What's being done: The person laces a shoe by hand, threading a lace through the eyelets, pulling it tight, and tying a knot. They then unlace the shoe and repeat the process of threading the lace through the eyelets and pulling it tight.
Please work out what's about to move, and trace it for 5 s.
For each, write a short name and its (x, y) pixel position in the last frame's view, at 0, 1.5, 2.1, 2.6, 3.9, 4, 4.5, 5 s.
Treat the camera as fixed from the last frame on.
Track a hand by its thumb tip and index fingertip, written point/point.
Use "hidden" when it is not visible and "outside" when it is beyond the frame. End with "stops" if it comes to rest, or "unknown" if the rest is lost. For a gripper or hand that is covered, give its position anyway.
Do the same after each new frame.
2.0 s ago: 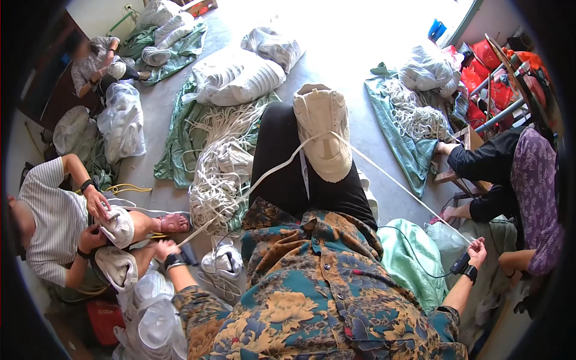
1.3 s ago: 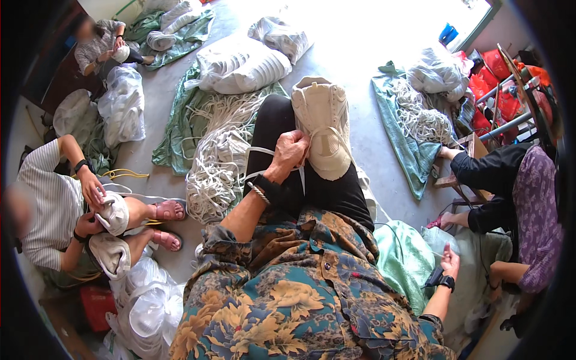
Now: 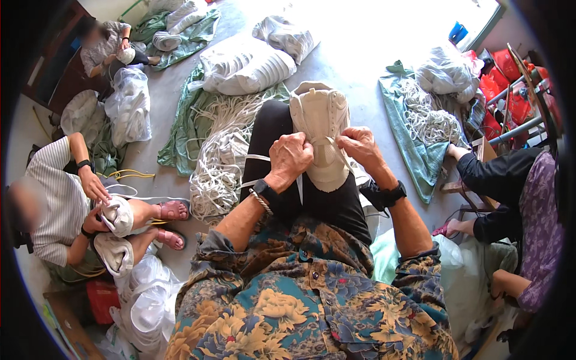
cream sneaker: (321, 135) (330, 133) (333, 133) (334, 135) (342, 136) (342, 136) (346, 133) (357, 137)
flat white shoelace: (326, 139) (276, 165) (274, 157) (274, 162) (263, 159) (263, 159) (267, 157) (274, 151)
left hand: (305, 142)/(301, 145) (311, 147)/(309, 150) (315, 141)/(310, 144) (313, 142)/(309, 145) (306, 144)/(304, 137) (307, 144)/(304, 137) (311, 140)/(309, 134) (326, 143)/(328, 132)
right hand: (338, 138)/(337, 143) (309, 139)/(305, 115) (320, 139)/(312, 134) (317, 142)/(309, 136) (314, 137)/(309, 128) (315, 137)/(310, 127) (320, 135)/(314, 130) (336, 134)/(335, 129)

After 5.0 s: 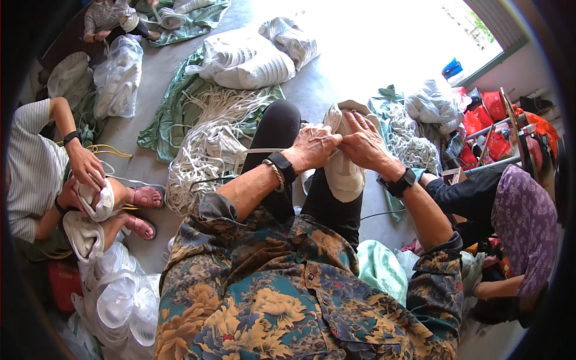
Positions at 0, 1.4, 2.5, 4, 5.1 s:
cream sneaker: (347, 150) (346, 151) (331, 142) (324, 144) (336, 145)
flat white shoelace: (277, 150) (285, 152) (328, 155) (329, 147) (317, 137)
left hand: (331, 151)/(334, 142) (329, 153)/(331, 147) (354, 191)/(349, 191) (328, 143)/(330, 142) (260, 117)/(258, 118)
right hand: (341, 144)/(339, 140) (346, 132)/(344, 130) (341, 141)/(347, 141) (336, 152)/(336, 149) (342, 132)/(339, 130)

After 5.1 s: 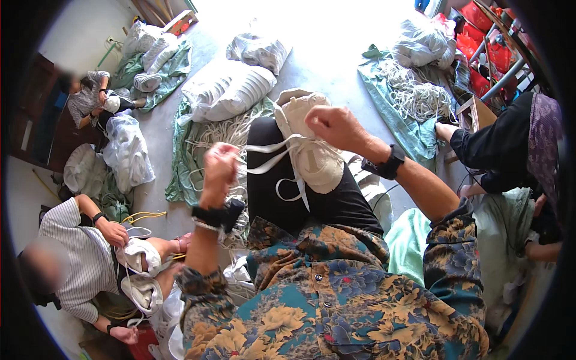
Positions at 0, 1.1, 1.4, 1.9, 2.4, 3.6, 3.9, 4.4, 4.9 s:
flat white shoelace: (290, 142) (290, 154) (296, 158) (305, 148) (242, 176) (295, 138) (294, 143) (292, 142) (297, 143)
left hand: (232, 148)/(232, 150) (278, 135)/(304, 136) (287, 142)/(290, 146) (336, 186)/(337, 170) (343, 193)/(341, 183) (293, 166)/(292, 163) (277, 160)/(276, 165) (285, 175)/(277, 170) (293, 164)/(292, 169)
right hand: (309, 127)/(308, 125) (296, 150)/(295, 148) (305, 150)/(304, 147) (302, 110)/(304, 115) unknown

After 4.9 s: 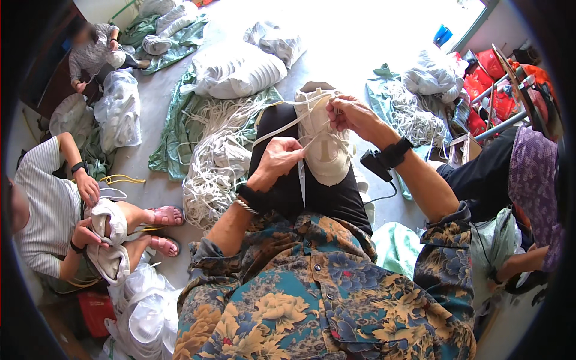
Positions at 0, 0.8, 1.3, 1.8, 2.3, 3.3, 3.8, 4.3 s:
flat white shoelace: (313, 131) (304, 134) (329, 104) (322, 117) (323, 117) (341, 78) (319, 104) (321, 123)
left hand: (305, 151)/(301, 156) (343, 182)/(346, 171) (344, 181)/(346, 172) (311, 132)/(312, 129) (308, 134)/(307, 132) (332, 155)/(333, 148) (329, 84)/(333, 103) (245, 77)/(251, 76)
right hand: (330, 101)/(327, 111) (313, 86)/(312, 98) outside/(347, 9) (334, 120)/(337, 130) (333, 130)/(337, 128) outside (340, 46)/(340, 56) (369, 75)/(357, 67)

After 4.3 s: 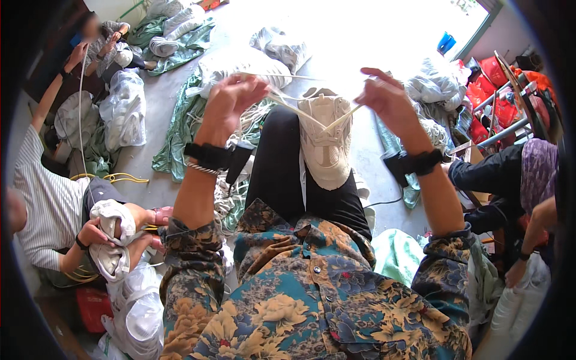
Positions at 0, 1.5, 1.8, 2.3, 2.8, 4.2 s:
flat white shoelace: (325, 129) (325, 138) (327, 135) (322, 137) (321, 138) (275, 150)
left hand: (253, 81)/(260, 80) (139, 217)/(141, 218) (188, 171)/(190, 167) (313, 136)/(308, 141) (305, 137)/(304, 142) (311, 132)/(308, 133)
right hand: (373, 83)/(362, 75) (504, 202)/(504, 198) (480, 236)/(480, 236) (453, 235)/(451, 232) (357, 146)/(354, 146) (320, 124)/(319, 119)

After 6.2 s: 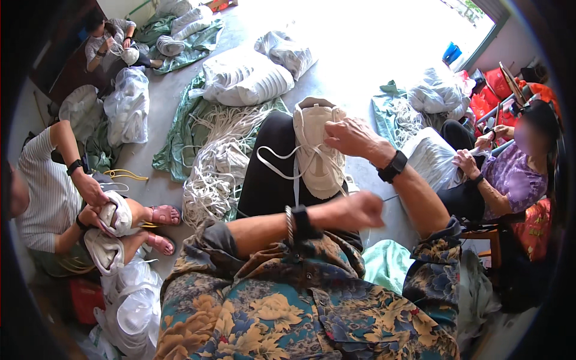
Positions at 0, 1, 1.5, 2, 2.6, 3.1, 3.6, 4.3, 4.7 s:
flat white shoelace: (315, 153) (289, 144) (293, 142) (308, 144) (310, 144) (309, 144) (318, 142) (320, 143) (327, 143)
left hand: (378, 221)/(371, 220) (211, 140)/(211, 140) (219, 131)/(222, 131) (148, 166)/(149, 162) (299, 165)/(299, 158) (286, 154)/(287, 153) (310, 141)/(307, 140) (308, 139)/(306, 138) (324, 145)/(320, 143)
right hand: (331, 140)/(332, 132) (330, 138)/(326, 134) (362, 122)/(358, 125) (401, 110)/(395, 111) (328, 141)/(328, 142) (341, 131)/(346, 138) (368, 125)/(362, 127) (357, 129)/(359, 130) (343, 140)/(334, 137)

